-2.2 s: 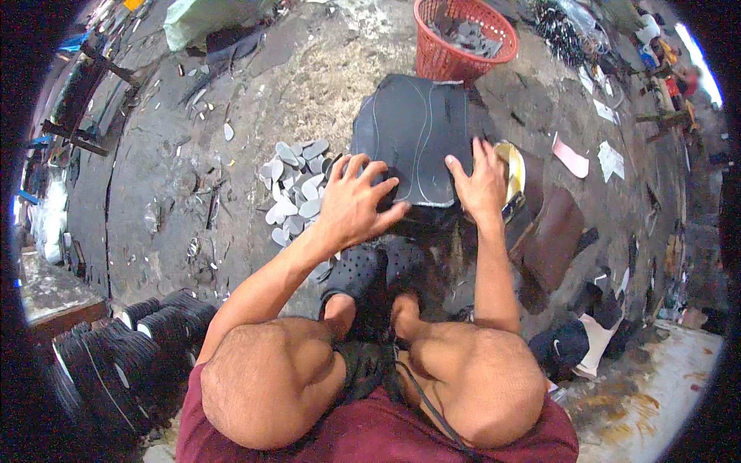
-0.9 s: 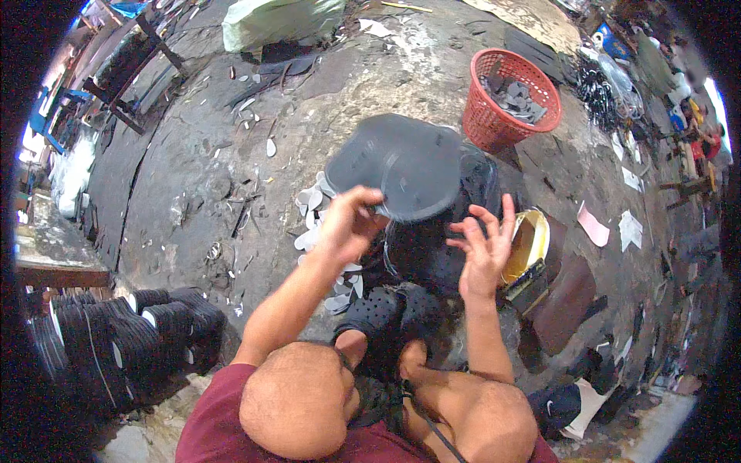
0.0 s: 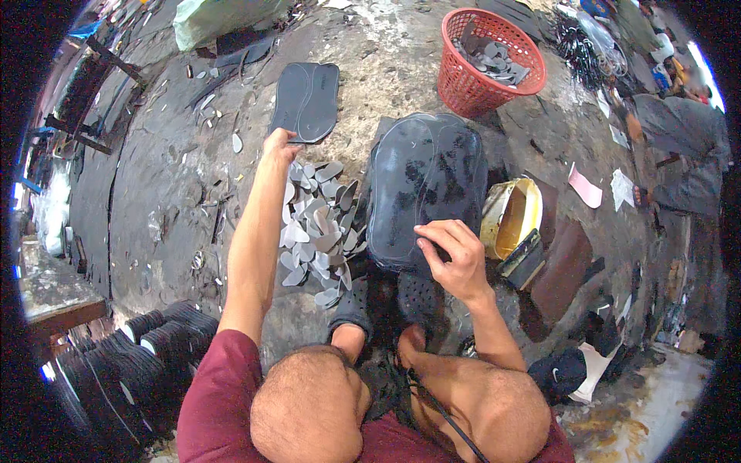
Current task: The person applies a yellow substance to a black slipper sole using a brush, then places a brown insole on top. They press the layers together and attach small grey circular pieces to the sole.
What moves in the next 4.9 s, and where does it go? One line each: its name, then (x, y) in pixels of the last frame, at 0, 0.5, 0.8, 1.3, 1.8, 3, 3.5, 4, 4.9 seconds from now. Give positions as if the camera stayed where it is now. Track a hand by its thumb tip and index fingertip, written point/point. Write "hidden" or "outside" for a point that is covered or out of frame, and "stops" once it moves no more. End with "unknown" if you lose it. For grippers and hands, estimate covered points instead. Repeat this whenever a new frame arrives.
black rubber sole sheet: (425, 189) (428, 192) (461, 121) (426, 193) (426, 193) (436, 168) (439, 181) (433, 173) (429, 182)
small grey pad piece: hidden hidden (317, 173) (326, 219) (330, 246) (393, 211) (405, 218) (416, 224) hidden
left hand: (288, 133)/(285, 131) (329, 177)/(324, 169) (322, 184)/(310, 181) (312, 247)/(307, 237) (314, 281)/(318, 266) (388, 230)/(384, 212) (399, 240)/(397, 229) (401, 236)/(410, 216) (406, 253)/(403, 236)
right hand: (418, 244)/(417, 231) (419, 256)/(416, 241) (510, 136)/(507, 118) (389, 263)/(389, 238) (344, 257)/(332, 234) (459, 205)/(458, 194) (427, 244)/(429, 227) (437, 227)/(436, 214) (426, 232)/(425, 225)

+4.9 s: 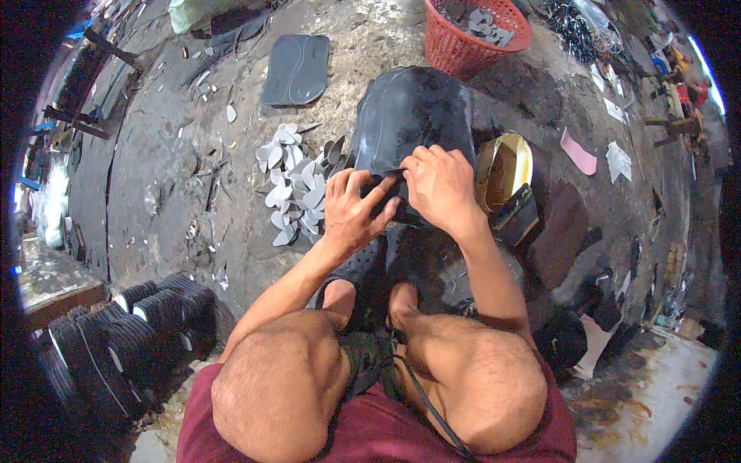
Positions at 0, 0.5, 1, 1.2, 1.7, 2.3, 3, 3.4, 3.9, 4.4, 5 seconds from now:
black rubber sole sheet: (413, 130) (421, 142) (422, 130) (417, 132) (483, 172) (409, 133) (409, 133) (409, 133) (419, 131) (420, 109) (423, 122)
small grey pad piece: hidden hidden hidden hidden hidden (270, 166) (300, 192) (324, 182) (365, 141) (377, 149) hidden
left hand: (392, 201)/(389, 182) (401, 215)/(404, 184) (385, 148)/(402, 150) (381, 145)/(406, 153) (296, 114)/(298, 108) (274, 169)/(272, 160) (293, 216)/(296, 204) (327, 204)/(317, 193) (362, 160)/(355, 140) (373, 168)/(369, 146) (383, 185)/(382, 168)
right hand: (411, 177)/(410, 171) (460, 147)/(486, 130) (438, 160)/(501, 115) (431, 169)/(503, 122) (483, 178)/(502, 147) (465, 126)/(491, 108) (329, 187)/(323, 174) (394, 200)/(394, 168) (412, 203)/(412, 180) (436, 170)/(435, 154) (420, 179)/(412, 159)

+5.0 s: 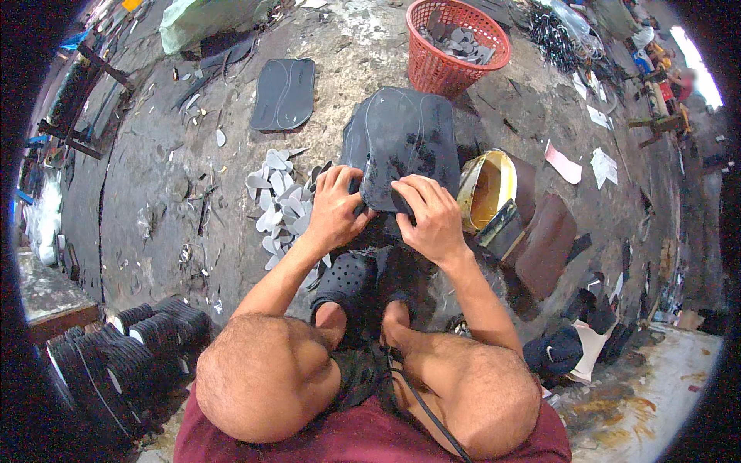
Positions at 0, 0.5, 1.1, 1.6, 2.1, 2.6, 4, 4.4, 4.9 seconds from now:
black rubber sole sheet: (408, 148) (406, 140) (399, 153) (403, 148) (407, 141) (400, 153) (284, 95) stops
left hand: (372, 208)/(370, 193) (379, 203)/(376, 189) (385, 233)/(381, 211) (383, 221)/(385, 194) (370, 180)/(344, 139) (364, 169)/(383, 174) (281, 141)/(273, 128) (287, 168)/(285, 154) (279, 173)/(271, 166)
right hand: (407, 202)/(399, 183) (404, 198)/(400, 179) (405, 205)/(403, 193) (398, 210)/(399, 193) (441, 161)/(454, 136) (411, 181)/(461, 141) (392, 219)/(392, 203) (391, 225)/(387, 208) (386, 230)/(381, 215)

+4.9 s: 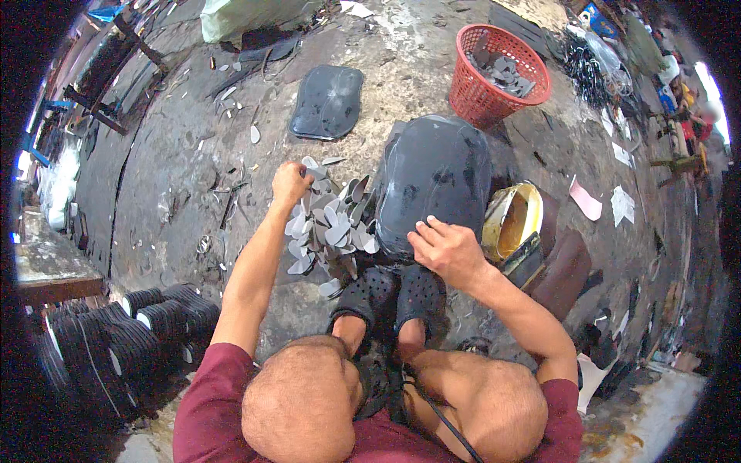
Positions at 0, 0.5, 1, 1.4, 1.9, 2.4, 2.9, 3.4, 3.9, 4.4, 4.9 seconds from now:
black rubber sole sheet: (432, 185) (437, 185) (433, 184) (476, 140) (519, 81) (437, 184) (437, 184) (437, 184) (437, 184) (438, 184) (482, 156)
small grey pad piece: (313, 170) (315, 172) (315, 199) (300, 209) (325, 216) (327, 216) (329, 225) (344, 222) (400, 214) (378, 189) (420, 204)
left hand: (310, 179)/(303, 170) (315, 179)/(307, 171) (311, 208)/(302, 203) (300, 210)/(293, 208) (325, 218)/(322, 207) (322, 226)/(321, 217) (309, 230)/(309, 221) (275, 211)/(269, 203) (365, 252)/(369, 227) (377, 201)/(364, 190) (417, 224)/(417, 207)
right hand: (417, 250)/(414, 235) (405, 221)/(413, 220) (391, 209)/(403, 205) (513, 140)/(500, 123) (553, 136)/(545, 113) (343, 219)/(337, 206) (348, 232)/(337, 220) (348, 233)/(342, 213) (410, 211)/(416, 188) (433, 239)/(433, 222) (489, 199)/(493, 181)

